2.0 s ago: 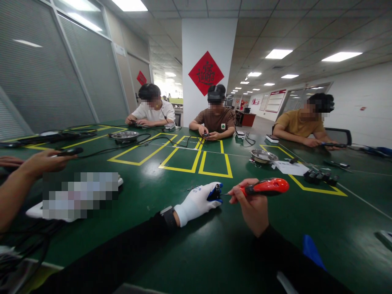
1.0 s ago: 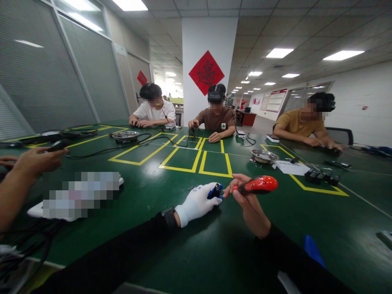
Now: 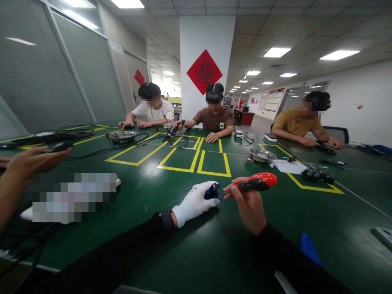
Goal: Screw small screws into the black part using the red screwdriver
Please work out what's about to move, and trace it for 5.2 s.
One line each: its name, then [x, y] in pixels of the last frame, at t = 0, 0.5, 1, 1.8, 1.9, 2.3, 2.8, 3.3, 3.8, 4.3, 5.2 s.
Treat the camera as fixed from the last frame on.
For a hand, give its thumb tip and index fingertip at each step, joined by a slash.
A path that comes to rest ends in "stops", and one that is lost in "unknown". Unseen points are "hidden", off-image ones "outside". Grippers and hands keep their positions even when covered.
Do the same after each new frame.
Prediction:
red and black screwdriver: [251, 185] [253, 184] [255, 186] [248, 182] [248, 188] [271, 190] [266, 192] [252, 184] [240, 186] [229, 188] [238, 181]
left hand: [219, 200]/[219, 185] [219, 200]/[218, 187] [218, 200]/[217, 194] [218, 199]/[217, 193] [217, 198]/[217, 191] [218, 199]/[218, 186] [217, 203]/[215, 179] [192, 168]/[199, 160] [197, 181]/[194, 172] [196, 182]/[193, 171] [199, 174]/[204, 178]
right hand: [234, 188]/[232, 185] [234, 187]/[232, 185] [232, 186]/[238, 181] [231, 190]/[231, 184] [227, 194]/[231, 191] [257, 176]/[262, 190] [261, 180]/[263, 188] [243, 178]/[245, 182] [234, 183]/[235, 183] [229, 186]/[226, 182] [241, 178]/[238, 176]

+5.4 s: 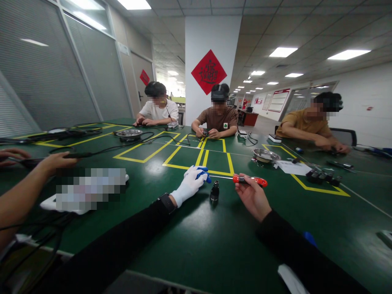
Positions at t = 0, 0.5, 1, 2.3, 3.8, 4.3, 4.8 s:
red and black screwdriver: [243, 180] [232, 197] [224, 202] [224, 202] [224, 202] [222, 207] [227, 212]
left hand: [207, 175]/[209, 181] [204, 167]/[205, 179] [222, 184]/[220, 197] [220, 196]/[221, 173] [220, 200]/[224, 176] [221, 201]/[224, 176] [208, 171]/[217, 167]
right hand: [245, 177]/[243, 176] [234, 199]/[225, 197] [230, 193]/[228, 192] [226, 195]/[224, 196] [232, 189]/[224, 189] [233, 204]/[224, 198] [232, 210]/[223, 203]

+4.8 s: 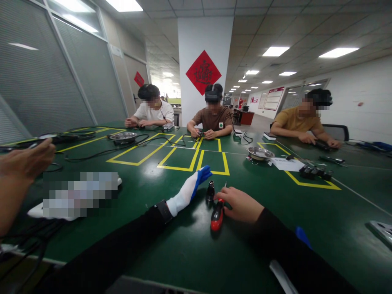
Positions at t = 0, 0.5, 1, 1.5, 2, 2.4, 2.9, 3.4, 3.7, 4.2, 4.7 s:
red and black screwdriver: [219, 211] [220, 205] [237, 175] [249, 180] [243, 182] [244, 183] [242, 173] [248, 187] [241, 173] stops
left hand: [200, 172]/[210, 167] [172, 165]/[192, 180] [192, 169]/[200, 174] [216, 199]/[216, 174] [215, 199]/[217, 179] stops
right hand: [225, 209]/[216, 202] [224, 208]/[221, 200] [233, 180]/[231, 177] [243, 183]/[236, 182] [235, 187]/[231, 185] [234, 187]/[230, 182] [231, 180]/[232, 175] [228, 184]/[232, 181] [230, 182]/[232, 171] [233, 182]/[234, 171] [230, 182]/[231, 172]

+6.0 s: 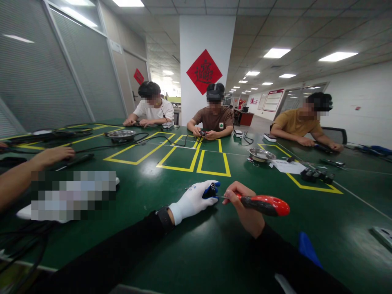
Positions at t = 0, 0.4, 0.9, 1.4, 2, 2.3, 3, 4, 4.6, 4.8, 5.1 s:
red and black screwdriver: [258, 203] [257, 190] [251, 184] [254, 182] [253, 180] [254, 181] [255, 185] [260, 176] [259, 182] stops
black plug part: [211, 191] [211, 191] [211, 190] [211, 190] [210, 191] [210, 190] [210, 190] [210, 191] [210, 192] [210, 191] [203, 176]
left hand: [217, 199]/[219, 184] [217, 199]/[218, 187] [217, 199]/[219, 188] [217, 200]/[218, 186] [216, 202]/[218, 185] [216, 201]/[217, 184] [217, 199]/[216, 193] [216, 198]/[218, 188] [218, 205]/[216, 178] [217, 202]/[213, 184] [209, 182]/[208, 175]
right hand: [227, 190]/[229, 200] [232, 186]/[233, 178] [234, 188]/[234, 177] [236, 184]/[237, 180] [233, 184]/[229, 183] [233, 186]/[228, 184] [234, 185]/[236, 176] [251, 176]/[245, 177] [257, 177]/[252, 181] stops

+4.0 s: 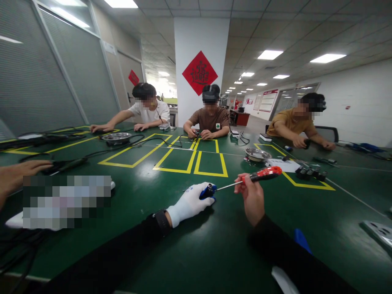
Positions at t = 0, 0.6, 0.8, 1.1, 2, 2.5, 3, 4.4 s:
red and black screwdriver: [256, 176] [256, 182] [255, 182] [254, 182] [241, 184] stops
black plug part: [208, 192] [208, 192] [207, 192] [201, 178] [144, 154] [153, 164] [152, 164] [174, 166]
left hand: [214, 199]/[216, 188] [216, 206]/[213, 179] [215, 203]/[211, 185] [207, 183]/[205, 176] [150, 157]/[146, 157] [154, 167]/[152, 163] [150, 163]/[153, 162] [176, 171]/[174, 163]
right hand: [248, 177]/[241, 177] [254, 177]/[249, 181] [253, 177]/[248, 181] [251, 178]/[247, 181] [239, 180]/[235, 184] [240, 180]/[236, 184] stops

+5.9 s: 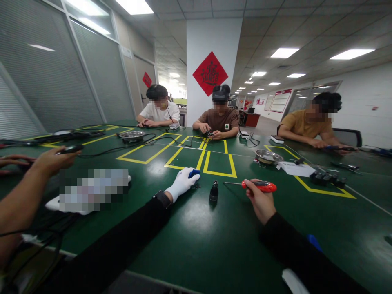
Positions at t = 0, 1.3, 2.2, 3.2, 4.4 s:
red and black screwdriver: [254, 185] [241, 183] [228, 190] [220, 192] [220, 192]
left hand: [198, 175]/[198, 172] [199, 170]/[205, 173] [199, 168]/[202, 177] [222, 197]/[221, 211] [217, 200]/[216, 167]
right hand: [245, 181]/[251, 181] [246, 180]/[245, 180] [229, 198]/[223, 192] [228, 203]/[225, 201] [229, 193]/[230, 193]

